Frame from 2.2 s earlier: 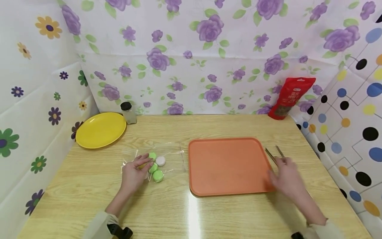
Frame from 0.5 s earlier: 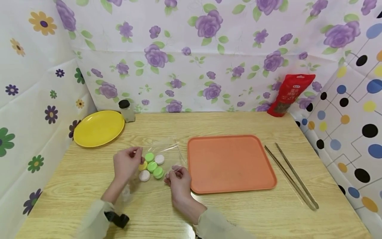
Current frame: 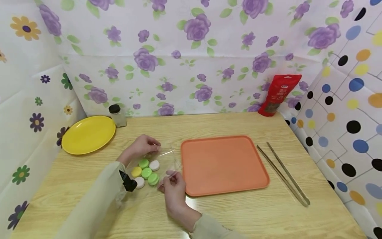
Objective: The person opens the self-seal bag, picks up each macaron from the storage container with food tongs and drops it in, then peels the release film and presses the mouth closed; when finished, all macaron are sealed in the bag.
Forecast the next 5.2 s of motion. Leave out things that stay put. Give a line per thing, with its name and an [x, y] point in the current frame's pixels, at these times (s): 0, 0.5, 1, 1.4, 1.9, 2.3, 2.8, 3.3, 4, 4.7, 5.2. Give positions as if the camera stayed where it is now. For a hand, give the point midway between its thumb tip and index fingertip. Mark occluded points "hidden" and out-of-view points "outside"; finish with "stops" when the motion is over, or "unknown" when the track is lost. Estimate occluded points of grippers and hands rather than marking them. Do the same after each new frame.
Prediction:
clear self-seal bag of macarons: [150, 168] [150, 167] [160, 152] [175, 164] [193, 190] [196, 196] [194, 202] [194, 206] [199, 199] [200, 193] [201, 190]
thin clear release film strip: hidden hidden hidden [186, 133] [190, 162] [197, 169] hidden hidden [197, 172] [265, 172] [287, 172]
left hand: [157, 146] [149, 142] [129, 137] [139, 154] [155, 177] [166, 179] [171, 182] [177, 184] [174, 182] [169, 176] [171, 175]
right hand: [164, 174] [166, 168] [183, 136] [197, 145] [220, 171] [227, 171] [170, 177] [174, 180] [195, 157] [302, 133] [294, 152]

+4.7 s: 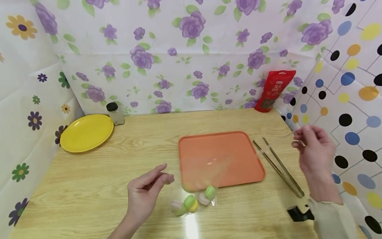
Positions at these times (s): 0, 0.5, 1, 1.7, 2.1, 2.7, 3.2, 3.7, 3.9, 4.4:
thin clear release film strip: [259, 166] [282, 166] [275, 164] stops
left hand: [166, 170] [167, 169] [167, 168] [160, 165] [160, 165] [160, 171] stops
right hand: [295, 127] [289, 146] [274, 144] [221, 160] [221, 159] [224, 163] [225, 168] stops

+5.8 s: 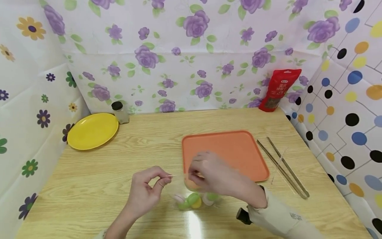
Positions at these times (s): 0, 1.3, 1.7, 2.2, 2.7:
clear self-seal bag of macarons: [193, 190] [197, 188] [197, 188] [186, 177] [162, 155]
left hand: [169, 180] [167, 175] [166, 176] [150, 164] [126, 146]
right hand: [188, 176] [226, 172] [228, 172] [214, 157] [185, 137]

